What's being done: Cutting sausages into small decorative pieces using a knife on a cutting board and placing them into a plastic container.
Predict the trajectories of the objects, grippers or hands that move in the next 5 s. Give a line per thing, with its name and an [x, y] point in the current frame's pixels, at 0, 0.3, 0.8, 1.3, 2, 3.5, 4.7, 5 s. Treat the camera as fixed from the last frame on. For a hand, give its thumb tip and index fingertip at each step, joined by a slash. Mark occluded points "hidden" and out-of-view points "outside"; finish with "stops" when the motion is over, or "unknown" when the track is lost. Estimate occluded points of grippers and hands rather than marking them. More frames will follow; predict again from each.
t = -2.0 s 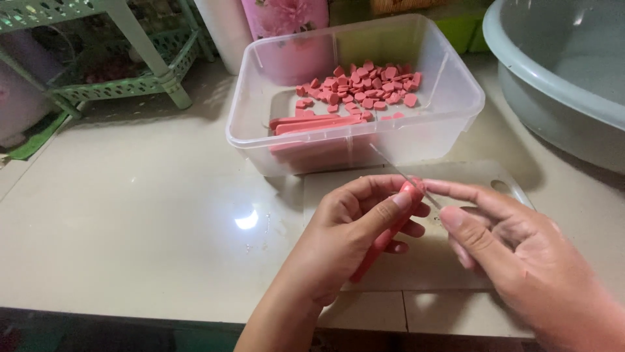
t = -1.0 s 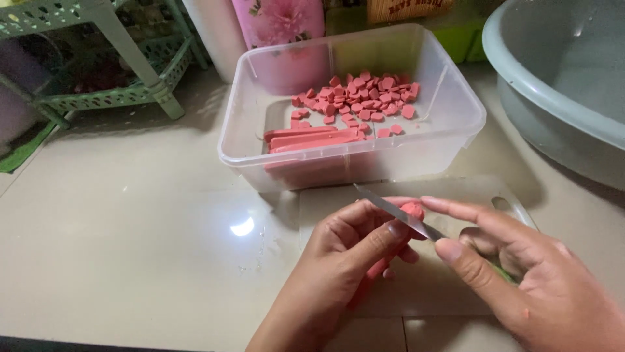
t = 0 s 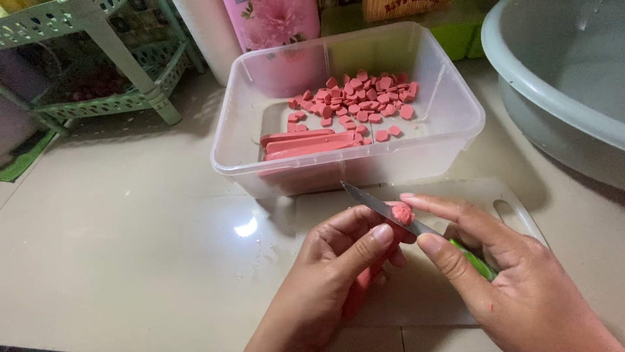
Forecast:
green-handled knife: [420, 228] [457, 206] [461, 207] [418, 243] [417, 233] [447, 219] [419, 239] [417, 239]
pink sausage stick: [369, 270] [359, 256] [361, 258] [370, 267] [369, 269] [357, 259] [369, 272] [368, 272]
left hand: [390, 229]/[407, 225] [369, 209]/[383, 200] [371, 213]/[384, 202] [388, 223]/[402, 209] [387, 227]/[403, 216] [367, 216]/[378, 207] [388, 231]/[406, 222] [387, 231]/[406, 222]
right hand: [426, 245]/[406, 201] [468, 225]/[440, 182] [508, 253]/[441, 199] [432, 250]/[409, 208] [430, 242]/[401, 212] [459, 239]/[436, 195] [430, 248]/[404, 211] [427, 250]/[402, 212]

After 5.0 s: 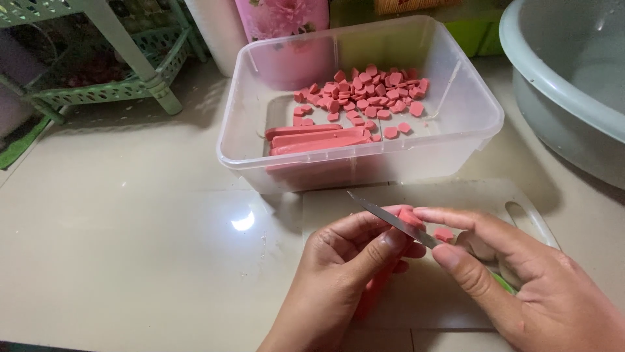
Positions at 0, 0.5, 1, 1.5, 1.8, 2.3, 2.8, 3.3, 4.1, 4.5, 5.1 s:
green-handled knife: [428, 240] [425, 232] [471, 214] [456, 206] [483, 225] [433, 239] [436, 240] [431, 240] [444, 218] [456, 206] [485, 224]
left hand: [402, 231]/[420, 222] [399, 234]/[417, 222] [393, 224]/[406, 211] [390, 221]/[403, 204] [392, 219]/[402, 207] [412, 240]/[426, 219] [411, 237]/[428, 225] [408, 235]/[423, 227] [400, 234]/[415, 223] [392, 228]/[409, 213] [396, 233]/[406, 214]
right hand: [439, 251]/[413, 212] [432, 244]/[418, 202] [482, 236]/[463, 193] [489, 251]/[463, 205] [489, 241]/[474, 190] [449, 245]/[418, 220] [447, 250]/[421, 221] [439, 250]/[426, 214] [442, 235]/[425, 199] [479, 246]/[467, 201] [485, 248]/[481, 185]

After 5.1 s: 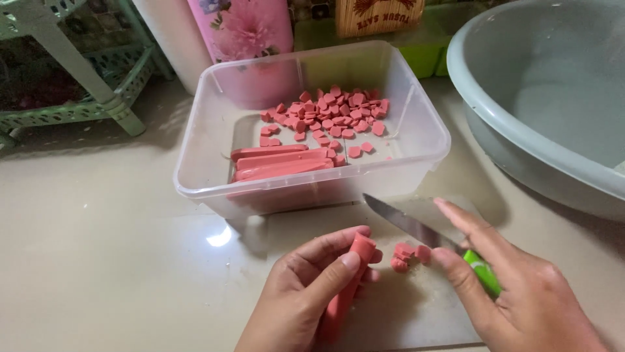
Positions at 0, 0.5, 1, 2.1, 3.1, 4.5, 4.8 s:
green-handled knife: [439, 242] [396, 263] [394, 264] [432, 231] [434, 234] [390, 261] [391, 260]
right hand: [439, 265]/[435, 203] [401, 273]/[380, 242] [397, 270]/[385, 232] [444, 261]/[411, 217] [432, 254]/[432, 198] [395, 278]/[376, 234] [396, 276]/[379, 230]

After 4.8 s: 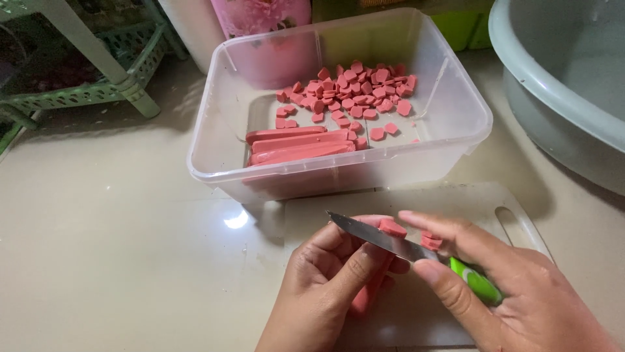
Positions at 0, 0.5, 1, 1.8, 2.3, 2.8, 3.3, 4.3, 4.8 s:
green-handled knife: [418, 252] [421, 245] [431, 211] [418, 253] [413, 249] [414, 254] [414, 239] [455, 229] [431, 259]
pink sausage stick: [372, 280] [378, 279] [367, 269] [368, 276] [367, 274] [367, 277] [370, 276] [363, 267] [375, 274]
left hand: [380, 241]/[398, 227] [383, 250]/[396, 230] [368, 235]/[380, 220] [371, 234]/[393, 220] [370, 235]/[391, 220] [369, 239]/[386, 221] [371, 240]/[392, 236] [354, 230]/[380, 208] [382, 244]/[392, 219]
right hand: [423, 270]/[404, 219] [420, 258]/[402, 210] [467, 250]/[428, 204] [427, 267]/[400, 223] [422, 262]/[392, 224] [418, 262]/[406, 213] [421, 256]/[397, 208] [468, 245]/[449, 186] [436, 271]/[412, 222]

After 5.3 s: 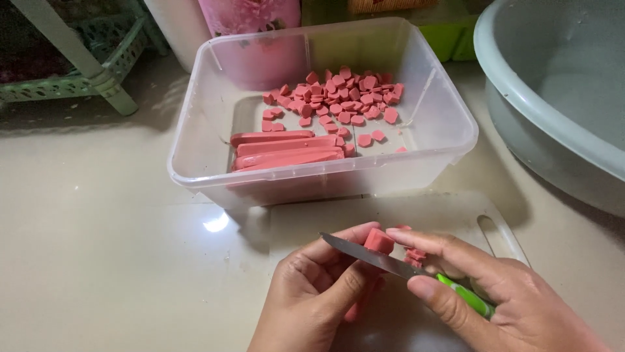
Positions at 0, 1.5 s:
green-handled knife: [412, 272] [411, 256]
left hand: [375, 255]/[384, 230] [376, 268]/[385, 241]
right hand: [412, 283]/[389, 231] [409, 271]/[392, 223]

